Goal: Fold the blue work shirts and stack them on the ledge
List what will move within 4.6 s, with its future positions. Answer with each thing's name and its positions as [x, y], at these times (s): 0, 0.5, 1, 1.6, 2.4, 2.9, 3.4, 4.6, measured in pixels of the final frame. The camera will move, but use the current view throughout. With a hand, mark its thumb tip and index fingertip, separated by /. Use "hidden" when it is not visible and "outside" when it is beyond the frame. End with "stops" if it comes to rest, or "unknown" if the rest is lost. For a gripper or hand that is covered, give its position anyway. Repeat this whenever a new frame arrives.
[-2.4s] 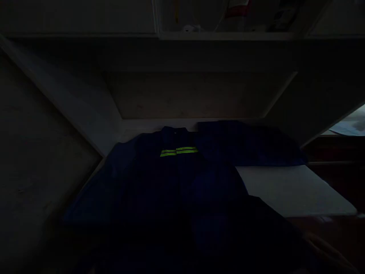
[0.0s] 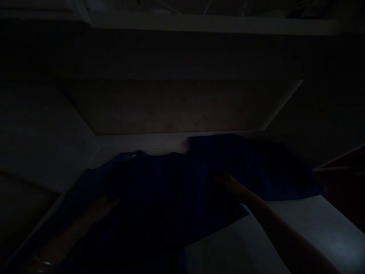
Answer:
dark navy work shirt with yellow stripes: [168, 198] [219, 159] [246, 170] [234, 174] [259, 167] stops
lighter blue short-sleeved work shirt: [86, 194] [86, 194] [86, 194] [86, 194] [86, 194] [86, 194] [132, 234] [164, 219]
right hand: [213, 175]/[212, 178] [281, 128]/[280, 128] [275, 143]/[276, 137] [256, 153]/[253, 148] [227, 145]/[227, 140] [187, 207]/[184, 203] [177, 165]/[179, 165] [217, 167]/[216, 159]

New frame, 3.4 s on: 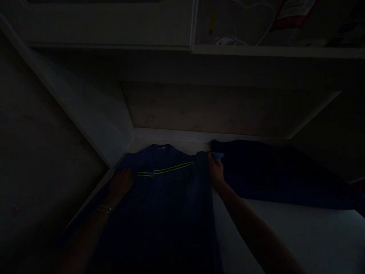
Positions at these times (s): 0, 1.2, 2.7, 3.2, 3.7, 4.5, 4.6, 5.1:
lighter blue short-sleeved work shirt: [157, 213] [194, 199] [198, 194] [193, 203] [195, 196] [199, 184] stops
left hand: [134, 173]/[133, 174] [158, 156]/[156, 154] [145, 159]/[141, 157] [139, 168]/[137, 161] unknown
right hand: [209, 155]/[209, 157] [241, 166]/[239, 159] [231, 166]/[230, 161] [228, 172]/[225, 166] [228, 172]/[226, 166] [228, 162]/[226, 162] [225, 151]/[223, 151] [211, 144]/[210, 145]

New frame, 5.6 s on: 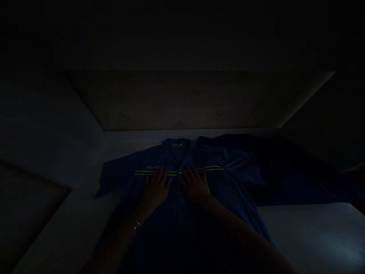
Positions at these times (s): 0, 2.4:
left hand: [171, 181]/[169, 170] [157, 179]/[154, 170]
right hand: [183, 179]/[183, 169] [254, 159]/[251, 157]

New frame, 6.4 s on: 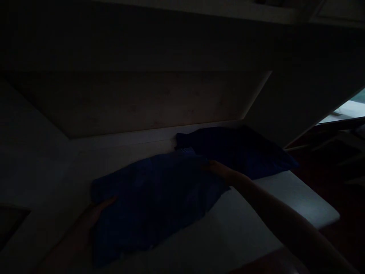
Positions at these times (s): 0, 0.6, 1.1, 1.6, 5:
lighter blue short-sleeved work shirt: [157, 202] [233, 153] [226, 161] [222, 165] [225, 161]

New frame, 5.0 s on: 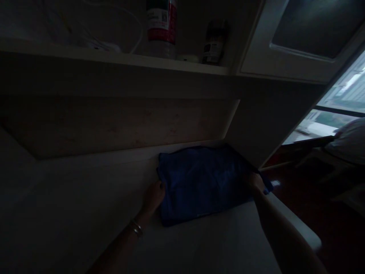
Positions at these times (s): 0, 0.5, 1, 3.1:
lighter blue short-sleeved work shirt: [205, 183] [212, 209] [221, 233] [84, 227]
left hand: [165, 184]/[165, 188] outside/[182, 273] [180, 202]/[172, 199] [105, 186]/[107, 183]

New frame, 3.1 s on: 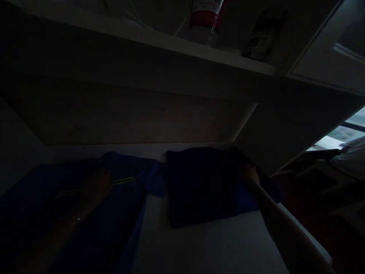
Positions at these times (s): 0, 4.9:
right hand: [238, 168]/[240, 166] outside/[140, 248]

